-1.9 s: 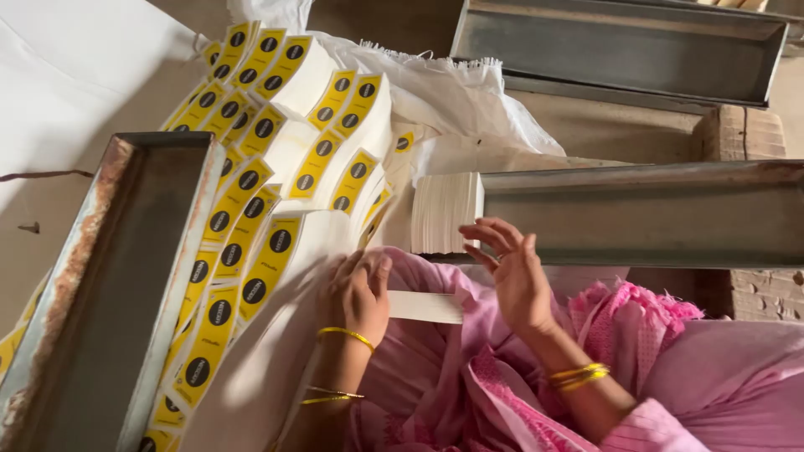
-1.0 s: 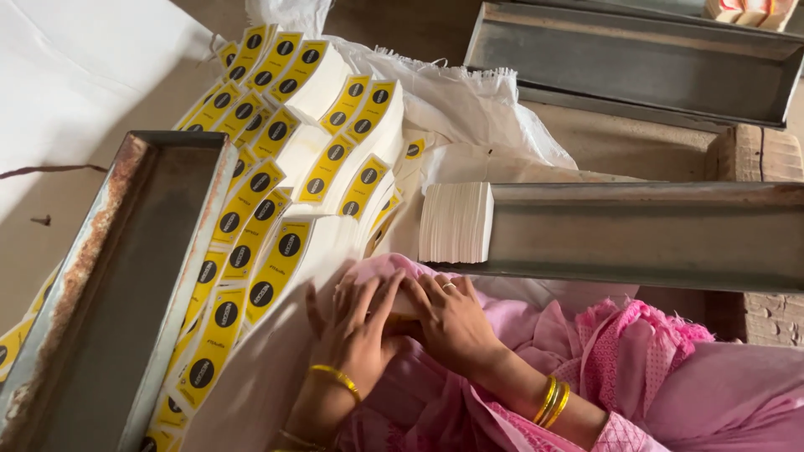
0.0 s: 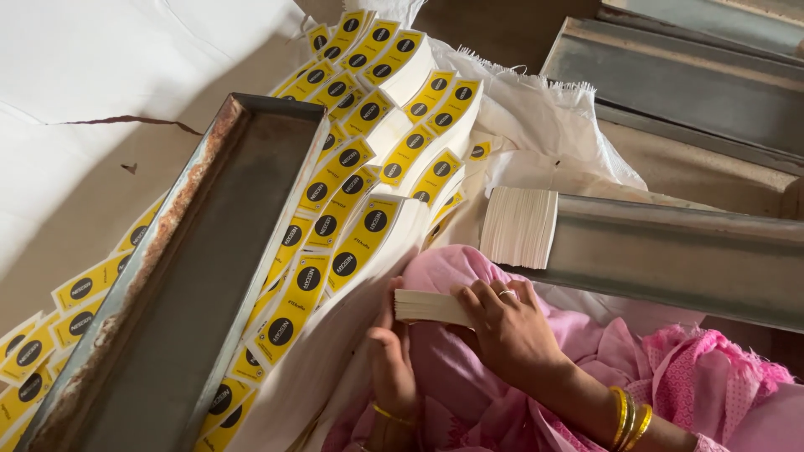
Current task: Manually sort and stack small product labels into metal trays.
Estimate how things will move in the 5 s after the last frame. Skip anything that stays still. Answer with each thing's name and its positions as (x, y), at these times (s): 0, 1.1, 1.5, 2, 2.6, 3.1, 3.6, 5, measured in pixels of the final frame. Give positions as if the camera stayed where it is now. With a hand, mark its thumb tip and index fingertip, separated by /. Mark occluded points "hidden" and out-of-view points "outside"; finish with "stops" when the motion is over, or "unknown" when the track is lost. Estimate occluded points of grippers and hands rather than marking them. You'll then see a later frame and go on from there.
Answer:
bundle of yellow labels: (437, 308) (513, 282) (593, 240) (560, 235) (548, 228) stops
left hand: (354, 331)/(382, 286) (448, 258)/(439, 215) (499, 235)/(497, 216) (549, 227)/(549, 199) (538, 268)/(556, 215) (529, 260)/(556, 218) (561, 264)/(552, 203) (535, 264)/(576, 217)
right hand: (449, 327)/(457, 289) (523, 290)/(524, 267) (592, 239)/(603, 229) (562, 222)/(569, 226) (560, 205)/(565, 206) (560, 210)/(563, 207) (555, 218)/(563, 207) (552, 233)/(555, 202)

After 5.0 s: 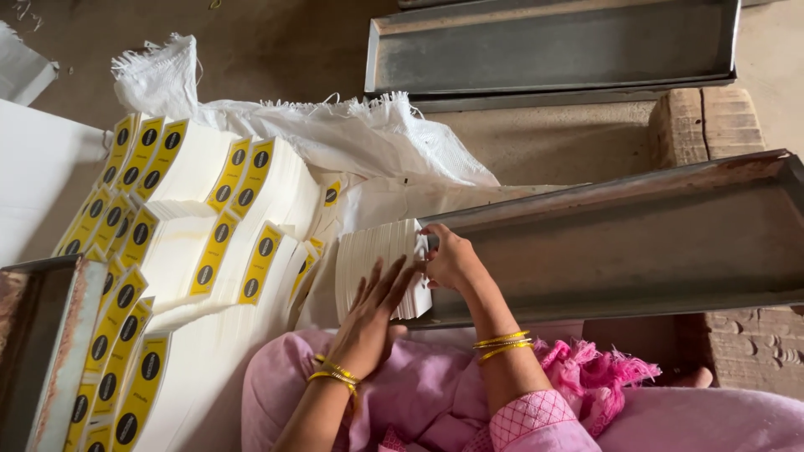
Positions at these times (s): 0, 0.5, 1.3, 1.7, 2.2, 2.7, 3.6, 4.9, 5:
bundle of yellow labels: (417, 266) (414, 268) (413, 270) (414, 269) (412, 269) (411, 272) (407, 286) hidden hidden
left hand: (397, 324)/(414, 264) (394, 320)/(415, 264) (411, 327)/(418, 260) (418, 326)/(413, 254) (412, 327)/(410, 254) (425, 307)/(391, 251) (307, 272)/(279, 240) (293, 277)/(245, 223) (289, 277)/(252, 225)
right hand: (424, 269)/(420, 230) (415, 269)/(424, 231) (423, 273)/(416, 232) (417, 280)/(418, 231) (414, 285)/(417, 233) (424, 284)/(420, 244) (420, 259)/(427, 244) (329, 283)/(321, 253) (337, 269)/(327, 250)

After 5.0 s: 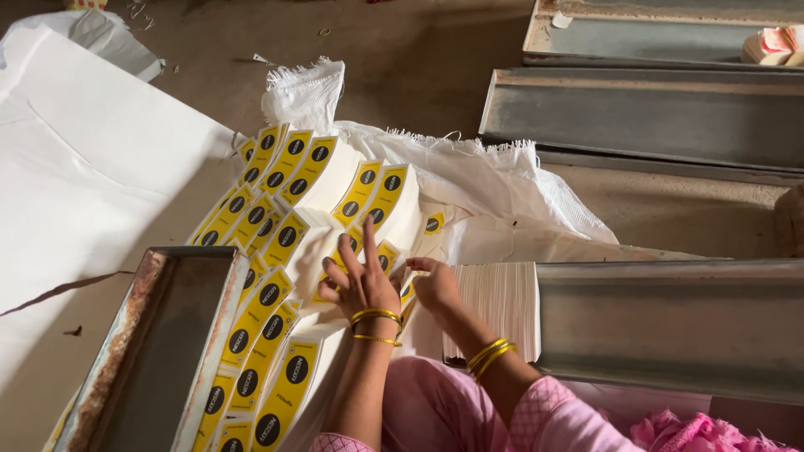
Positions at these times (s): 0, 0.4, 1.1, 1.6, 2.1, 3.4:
left hand: (382, 280)/(364, 224) (396, 276)/(368, 213) (401, 266)/(351, 213) (400, 249)/(346, 210) (326, 309)/(296, 270) (313, 296)/(307, 276)
right hand: (421, 280)/(412, 259) (417, 257)/(420, 244) (405, 255)/(413, 250) (392, 248)/(389, 256) (368, 265)/(373, 261) (390, 286)/(395, 286)

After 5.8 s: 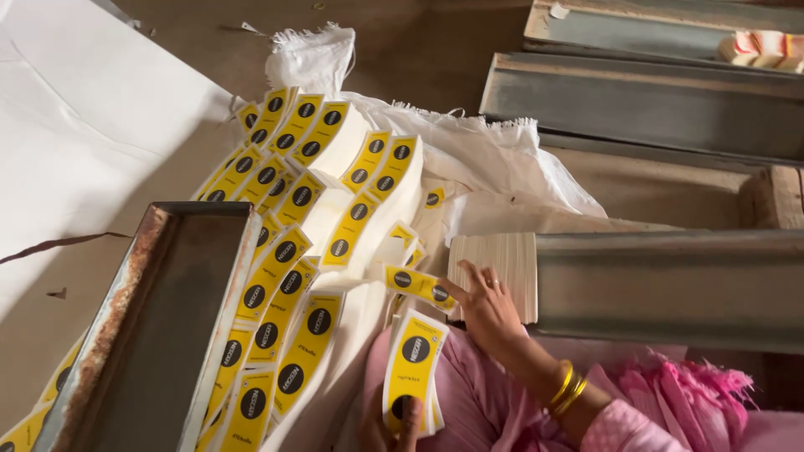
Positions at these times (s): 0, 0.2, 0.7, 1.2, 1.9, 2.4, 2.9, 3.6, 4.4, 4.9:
bundle of yellow labels: hidden (407, 394) (393, 430) (388, 430) (436, 431) (441, 432) (415, 422) (559, 305) (545, 292) (546, 294)
single yellow label: (421, 286) (416, 306) stops
right hand: (479, 302)/(443, 277) (490, 297)/(472, 277) (415, 442)/(393, 386) (407, 448)/(392, 402) (456, 414)/(437, 381) (484, 369)/(428, 347) (446, 432)/(429, 387) (559, 305)/(574, 303) (540, 268)/(552, 254) (546, 270)/(543, 267)

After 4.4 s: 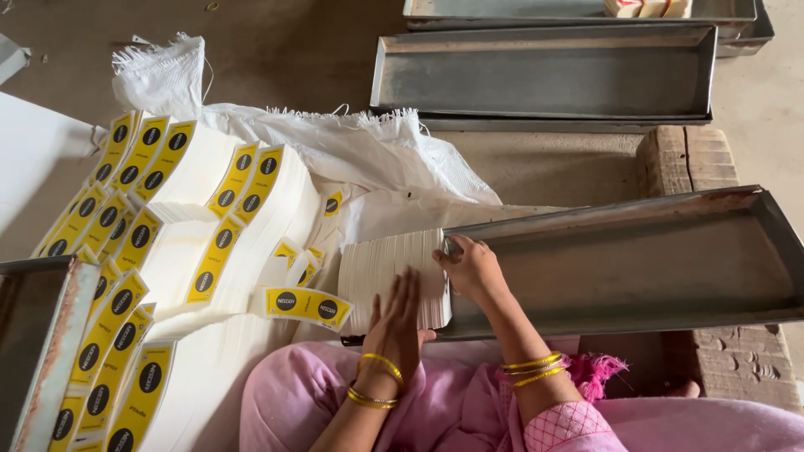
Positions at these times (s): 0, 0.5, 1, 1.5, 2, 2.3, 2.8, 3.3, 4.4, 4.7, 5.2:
bundle of yellow labels: (281, 261) (281, 261) (285, 265) (288, 270) (292, 274) (296, 274) (282, 282) (285, 288) (381, 220) (332, 394) outside
single yellow label: (306, 305) (306, 305) (306, 305) (306, 305) (306, 305) (326, 317) (326, 315) (324, 327) (327, 315) stops
left hand: (432, 333)/(414, 273) (460, 338)/(438, 270) (304, 260)/(306, 240) (316, 270)/(305, 257) (297, 317)/(280, 282) (332, 357)/(332, 339) (339, 355)/(342, 340) (343, 356)/(344, 348) (319, 355)/(316, 340) (314, 428)/(253, 362) outside/(245, 435)
right hand: (433, 254)/(450, 237) (442, 255)/(443, 251) (442, 249)/(445, 239) (338, 257)/(328, 254) (294, 261)/(312, 265) (287, 277)/(303, 275) (284, 272)/(289, 279) (287, 284)/(291, 284) (394, 219)/(408, 201) (399, 381)/(405, 326) outside/(233, 433)

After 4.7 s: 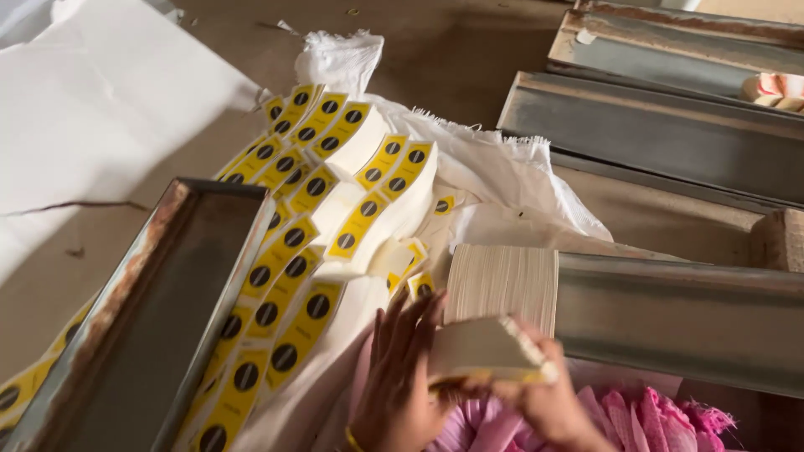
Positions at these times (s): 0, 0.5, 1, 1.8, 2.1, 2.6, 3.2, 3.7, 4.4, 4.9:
bundle of yellow labels: (487, 352) (387, 422) (367, 414) (381, 418) (404, 415) (433, 414) (406, 420) (508, 342) (566, 295) (560, 293)
left hand: (469, 376)/(433, 304) (373, 432)/(368, 377) outside/(329, 393) outside/(323, 393) (378, 399)/(367, 356) (396, 373)/(384, 348) (400, 417)/(380, 370) (474, 347)/(505, 308) (520, 293)/(524, 260) (568, 350)/(549, 278)
right hand: (497, 370)/(508, 322) (387, 450)/(374, 368) (387, 445)/(379, 385) (388, 446)/(391, 383) (401, 447)/(386, 389) (492, 370)/(436, 333) (417, 449)/(416, 378) (507, 372)/(524, 321) (553, 292)/(582, 291) (554, 277)/(573, 260)

